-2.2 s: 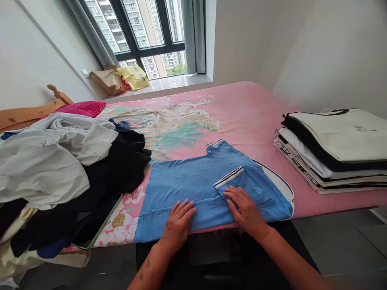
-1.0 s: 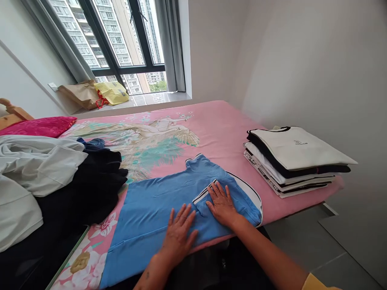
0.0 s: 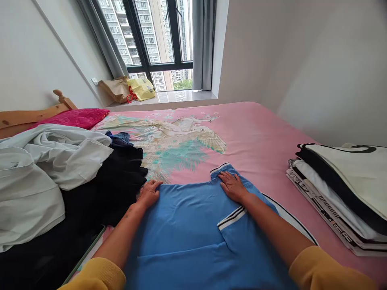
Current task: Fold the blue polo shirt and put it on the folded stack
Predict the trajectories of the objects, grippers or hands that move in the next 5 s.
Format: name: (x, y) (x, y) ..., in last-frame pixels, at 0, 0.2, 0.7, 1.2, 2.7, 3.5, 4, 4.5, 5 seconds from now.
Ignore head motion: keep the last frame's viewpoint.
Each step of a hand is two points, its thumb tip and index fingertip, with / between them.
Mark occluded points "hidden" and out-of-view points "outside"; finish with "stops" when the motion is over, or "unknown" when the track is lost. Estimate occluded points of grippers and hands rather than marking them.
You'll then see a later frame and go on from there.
blue polo shirt: (200, 234) (197, 226) (199, 226) (204, 259) (211, 277) outside outside outside outside
left hand: (156, 191)/(163, 183) (157, 189)/(158, 188) (156, 189)/(159, 188) (147, 202)/(152, 200) (171, 227)/(160, 208) (245, 237)/(254, 228) (243, 237)/(248, 235) (245, 247)/(249, 237) (276, 268)/(268, 232)
right hand: (222, 182)/(218, 176) (222, 176)/(220, 167) (222, 174)/(219, 168) (245, 184)/(240, 180) (240, 206)/(241, 192) (299, 246)/(293, 244) (294, 242)/(287, 237) (295, 244)/(283, 237) (294, 247)/(284, 243)

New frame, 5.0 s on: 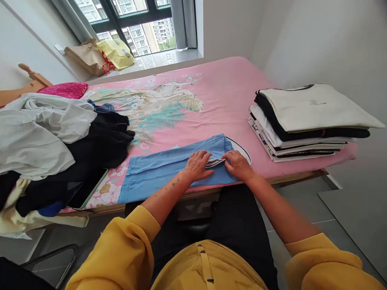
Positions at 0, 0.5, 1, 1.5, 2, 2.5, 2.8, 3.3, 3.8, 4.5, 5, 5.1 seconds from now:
blue polo shirt: (181, 168) (176, 168) (178, 161) (176, 164) (177, 167) (173, 169) (172, 169) (183, 173) (188, 172) stops
left hand: (213, 172)/(212, 155) (204, 150)/(208, 151) (200, 152)/(202, 147) (208, 156)/(212, 149) (214, 161)/(217, 152) (203, 170)/(211, 159) (196, 155)/(198, 147) (196, 161)/(193, 151) (120, 186)/(116, 184) (118, 207)/(117, 197) (122, 190)/(123, 179) (122, 191)/(124, 181)
right hand: (226, 161)/(221, 160) (211, 162)/(205, 155) (203, 155)/(197, 150) (206, 152)/(202, 144) (228, 138)/(230, 133) (203, 149)/(205, 140) (203, 146)/(206, 137) (206, 151)/(211, 141) (174, 169)/(174, 160) (132, 185)/(131, 176) (134, 180)/(134, 173) (134, 180)/(134, 173)

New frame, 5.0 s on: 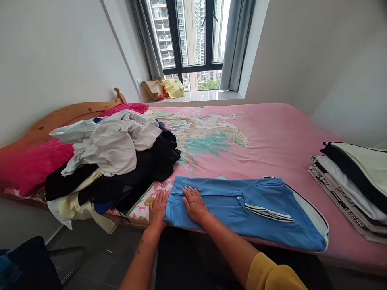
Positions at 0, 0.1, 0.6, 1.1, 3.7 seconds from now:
blue polo shirt: (242, 209) (242, 210) (246, 209) (245, 210) (273, 204)
left hand: (167, 204)/(169, 192) (167, 205)/(170, 194) (167, 212)/(170, 217) (176, 217)/(172, 218) (275, 195)/(269, 182)

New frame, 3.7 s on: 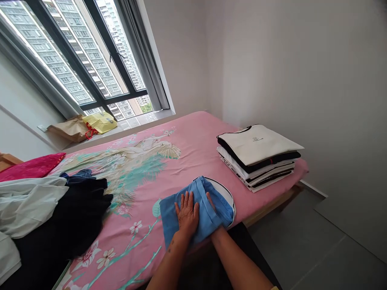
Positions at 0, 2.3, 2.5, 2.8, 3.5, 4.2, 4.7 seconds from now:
blue polo shirt: (198, 211) (185, 217) (179, 213) (182, 217) (184, 228) (184, 232) (183, 234)
left hand: (196, 203)/(193, 192) (164, 207)/(175, 198) (154, 206)/(164, 203) (168, 239)/(165, 234) (168, 266)/(162, 249) (168, 277)/(162, 260) (163, 276)/(160, 262)

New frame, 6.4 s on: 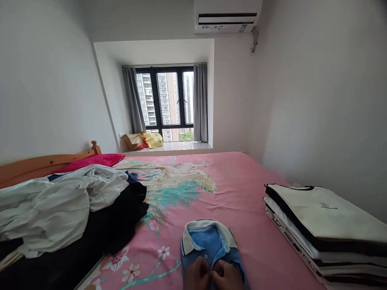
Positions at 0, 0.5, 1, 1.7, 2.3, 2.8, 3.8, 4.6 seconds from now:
blue polo shirt: (212, 256) (213, 282) outside outside stops
left hand: (207, 273)/(206, 273) (207, 278)/(208, 278) (213, 276)/(210, 273) (210, 276)/(209, 272) (213, 274)/(212, 276) (208, 258)/(210, 254) (208, 255)/(208, 255) (206, 255)/(205, 254)
right hand: (214, 272)/(214, 276) (216, 276)/(214, 279) (218, 279)/(216, 280) (216, 277)/(219, 284) (215, 255)/(218, 266) (215, 256)/(218, 260) (212, 258)/(212, 261) (212, 258)/(211, 259)

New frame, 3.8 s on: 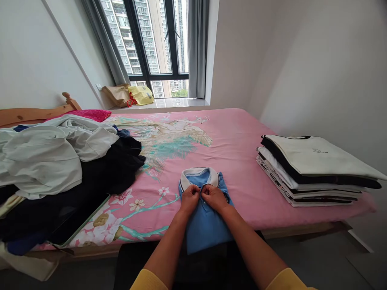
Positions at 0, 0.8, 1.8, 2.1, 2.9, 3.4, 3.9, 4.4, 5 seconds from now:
left hand: (200, 192)/(200, 191) (198, 192)/(198, 191) (194, 192)/(196, 186) (193, 185)/(198, 182) (197, 182)/(198, 180) (198, 183)/(199, 181) (198, 183)/(199, 183) (198, 183)/(200, 184) (197, 185)/(200, 177)
right hand: (203, 193)/(203, 195) (203, 193)/(203, 194) (204, 184)/(206, 192) (207, 184)/(208, 187) (200, 182)/(201, 186) (200, 183)/(200, 183) (201, 182)/(201, 186) (199, 184)/(200, 184) (200, 185)/(200, 187)

